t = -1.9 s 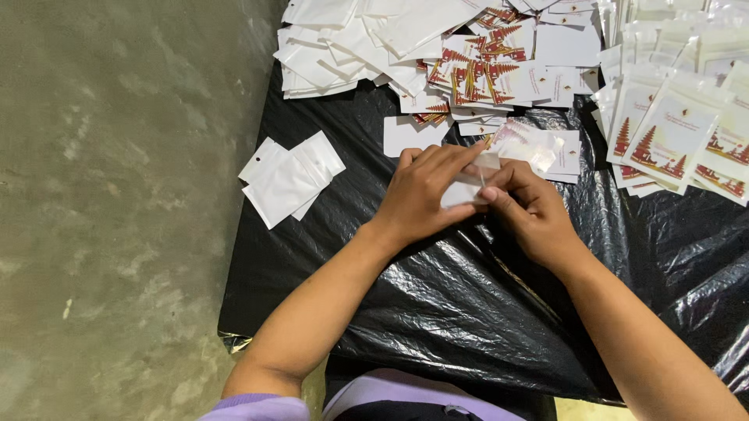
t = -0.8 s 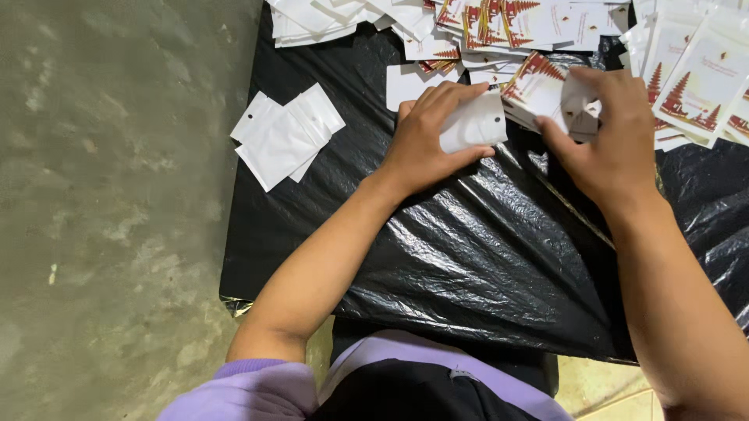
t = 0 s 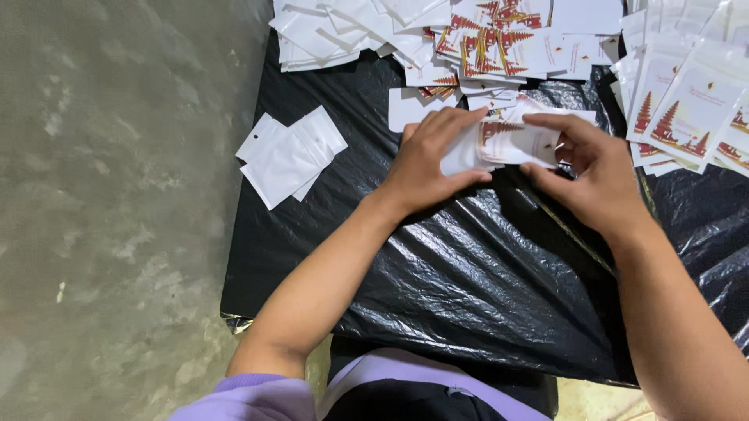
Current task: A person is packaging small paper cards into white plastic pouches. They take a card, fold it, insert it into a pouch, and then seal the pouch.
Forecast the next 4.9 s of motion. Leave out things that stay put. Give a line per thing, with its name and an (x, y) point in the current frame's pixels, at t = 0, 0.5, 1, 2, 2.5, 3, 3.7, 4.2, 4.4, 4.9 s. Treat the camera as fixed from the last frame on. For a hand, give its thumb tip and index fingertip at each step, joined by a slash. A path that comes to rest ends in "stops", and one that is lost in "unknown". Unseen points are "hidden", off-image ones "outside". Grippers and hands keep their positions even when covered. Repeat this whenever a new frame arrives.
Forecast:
white plastic zip pouch: (463, 150) (469, 158) (475, 146) (484, 149) (495, 182) (498, 185) outside (707, 87) (700, 88) (725, 84)
paper card with red temple print: (520, 143) (506, 154) (489, 145) (476, 154) (481, 194) (483, 196) (734, 89) hidden hidden hidden
left hand: (491, 180)/(485, 112) (492, 189)/(495, 116) (491, 180)/(488, 107) (488, 185)/(493, 109) (485, 154)/(486, 146) (470, 146)/(485, 148) (452, 130)/(462, 116) (455, 132)/(462, 118) (447, 124)/(454, 115) (382, 109)/(354, 76)
right hand: (522, 166)/(523, 122) (508, 177)/(510, 112) (536, 144)/(527, 130) (484, 170)/(480, 150) (503, 155)/(502, 153) (524, 145)/(502, 166) outside (661, 144)/(678, 90) (641, 112)/(680, 89) (662, 121)/(688, 83)

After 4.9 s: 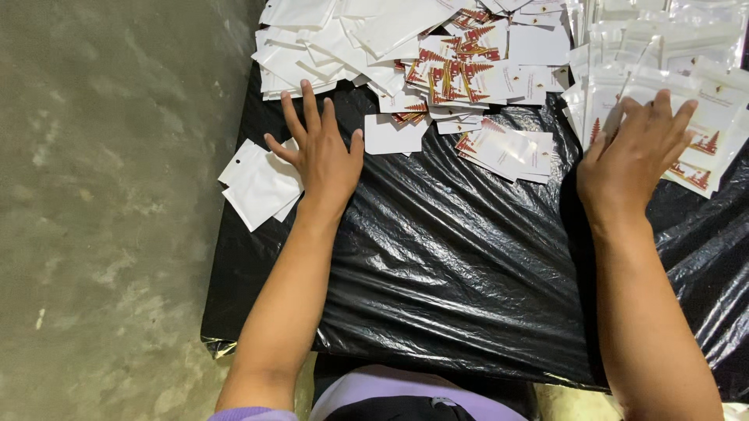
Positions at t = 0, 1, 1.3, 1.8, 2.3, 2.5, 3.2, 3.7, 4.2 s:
white plastic zip pouch: hidden (299, 89) (301, 92) (306, 100) (320, 104) (320, 105) (335, 104) (483, 196) (475, 194)
left hand: (357, 133)/(330, 103) (367, 118)/(335, 99) (368, 118)/(334, 97) (362, 115)/(344, 90) (355, 119)/(335, 77) (358, 135)/(353, 132) (346, 114)/(370, 107) (437, 200)/(432, 202) (430, 181)/(436, 195)
right hand: (609, 139)/(626, 106) (591, 128)/(607, 112) (591, 128)/(605, 110) (593, 126)/(605, 110) (593, 126)/(608, 109) (592, 127)/(607, 108) (590, 128)/(606, 109) (549, 133)/(540, 122) (511, 170)/(505, 142)

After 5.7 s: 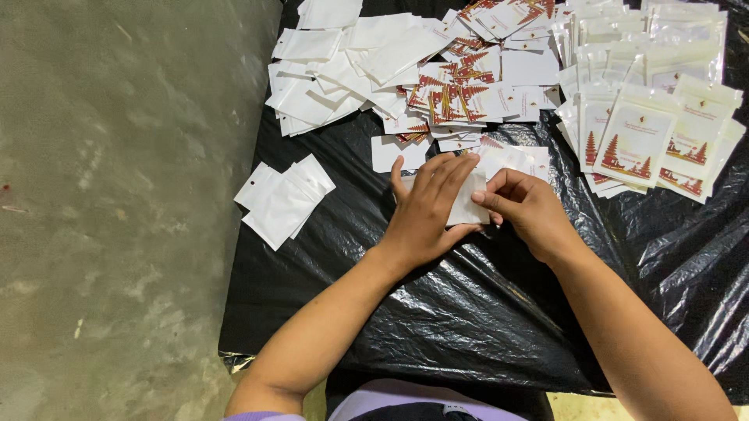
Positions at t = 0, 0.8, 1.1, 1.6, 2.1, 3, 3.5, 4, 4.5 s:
white plastic zip pouch: (460, 199) (451, 205) (447, 200) (445, 196) (438, 188) (435, 186) (431, 183) stops
paper card with red temple print: (508, 160) (508, 160) (508, 160) (508, 160) (493, 164) (494, 168) (499, 169) (504, 164) (488, 172)
left hand: (475, 228)/(475, 159) (474, 230)/(471, 161) (464, 223)/(466, 168) (463, 219)/(464, 173) (458, 210)/(451, 161) (457, 207)/(447, 161) (455, 205)/(442, 156) stops
right hand: (476, 197)/(483, 197) (453, 237)/(444, 224) (455, 233)/(467, 228) (466, 217)/(462, 207) (489, 189)/(504, 151) (491, 193)/(517, 144) (498, 189)/(512, 140) (513, 175)/(526, 135) (493, 198)/(497, 151)

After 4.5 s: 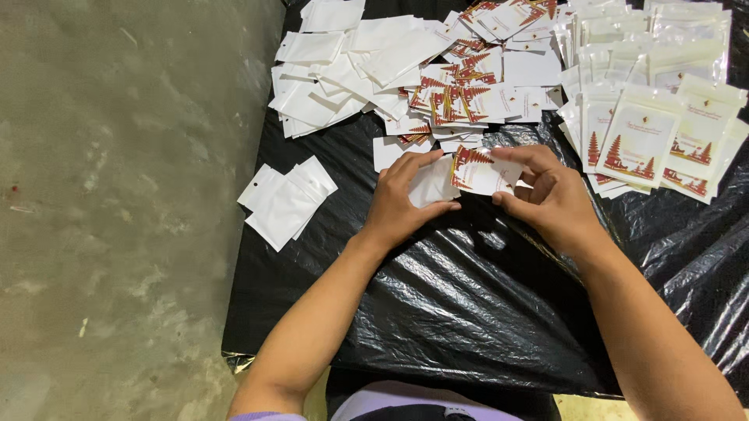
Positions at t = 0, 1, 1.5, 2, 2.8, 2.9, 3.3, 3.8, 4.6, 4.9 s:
white plastic zip pouch: (429, 184) (434, 192) (433, 193) (434, 189) (440, 189) (440, 190) (443, 190) (448, 192) (454, 195) (460, 205)
paper card with red temple print: (488, 173) (480, 188) (473, 186) (459, 183) (445, 188) (445, 189) (444, 190) (447, 193) (451, 199) (456, 213)
left hand: (455, 209)/(441, 152) (458, 220)/(452, 164) (459, 218)/(456, 160) (460, 214)/(451, 156) (460, 215)/(453, 158) (461, 214)/(453, 158) (465, 214)/(455, 160) (463, 220)/(463, 162) (466, 218)/(463, 148) (465, 193)/(460, 181)
right hand: (494, 199)/(498, 152) (485, 207)/(479, 169) (481, 208)/(490, 148) (499, 175)/(493, 170) (483, 186)/(472, 178) (482, 187)/(471, 177) (467, 201)/(465, 184) (464, 207)/(460, 192) (464, 209)/(459, 177) (476, 194)/(488, 169)

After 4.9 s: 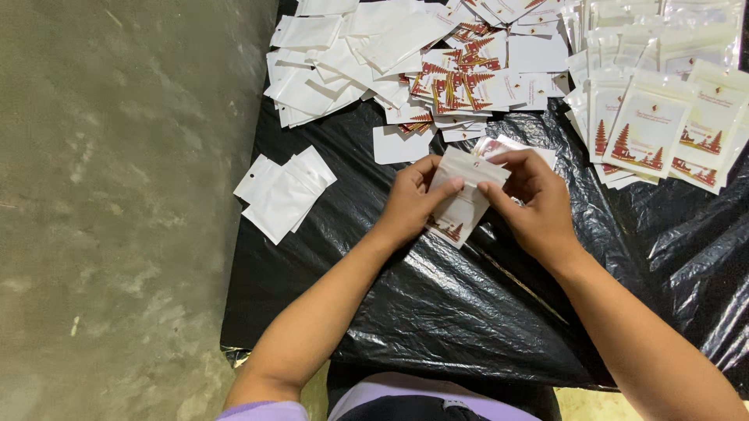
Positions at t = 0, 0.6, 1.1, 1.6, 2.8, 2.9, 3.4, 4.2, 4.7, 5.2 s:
white plastic zip pouch: (462, 196) (471, 210) (469, 210) (612, 101) (644, 116) (644, 116) (654, 112) stops
paper card with red temple print: (459, 205) (471, 220) (468, 218) (608, 110) hidden hidden hidden hidden hidden hidden
white plastic zip pouch: hidden hidden hidden (315, 94) (312, 99) (314, 103) (314, 108) (317, 104) (336, 100) (323, 108)
left hand: (468, 184)/(462, 171) (466, 179)/(465, 182) (443, 173)/(459, 188) (354, 153)/(306, 122) (350, 145)/(320, 122) (348, 142)/(321, 121) (293, 138)/(310, 122) (315, 123)/(314, 119) (314, 123)/(317, 111) (325, 138)/(329, 126)
right hand: (479, 185)/(492, 159) (473, 170)/(470, 180) (495, 168)/(470, 170) (624, 119)/(638, 106) (632, 138)/(655, 113) (625, 138)/(646, 110) (616, 132)/(634, 108) (612, 131)/(628, 108) (608, 133)/(625, 109) (603, 133)/(620, 108)

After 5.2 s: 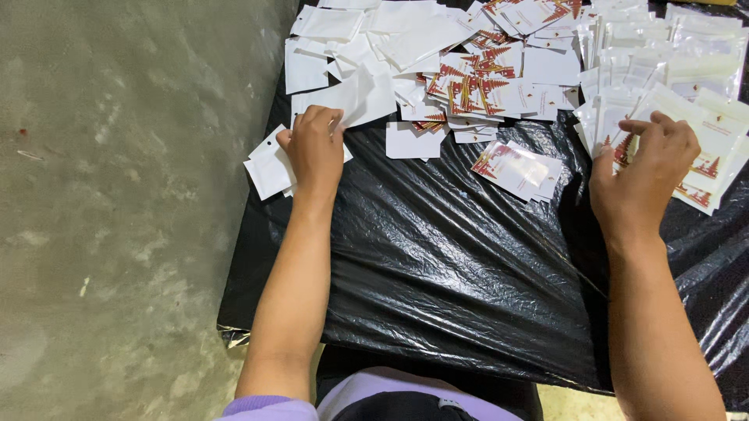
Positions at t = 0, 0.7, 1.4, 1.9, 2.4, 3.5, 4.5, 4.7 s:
white plastic zip pouch: (339, 99) (359, 99) (363, 99) (404, 126) (485, 213) (467, 187) stops
left hand: (338, 130)/(344, 118) (327, 109)/(333, 107) (339, 122)/(347, 109) (385, 123)/(385, 139) (470, 190)/(467, 202) (477, 214)/(483, 151) (474, 216)/(484, 164) (475, 213)/(486, 159)
right hand: (608, 148)/(627, 125) (606, 148)/(622, 130) (592, 154)/(604, 133) (549, 163)/(552, 142) (492, 187)/(494, 178) (479, 191)/(479, 194) (476, 198)/(469, 197) (468, 205)/(463, 190)

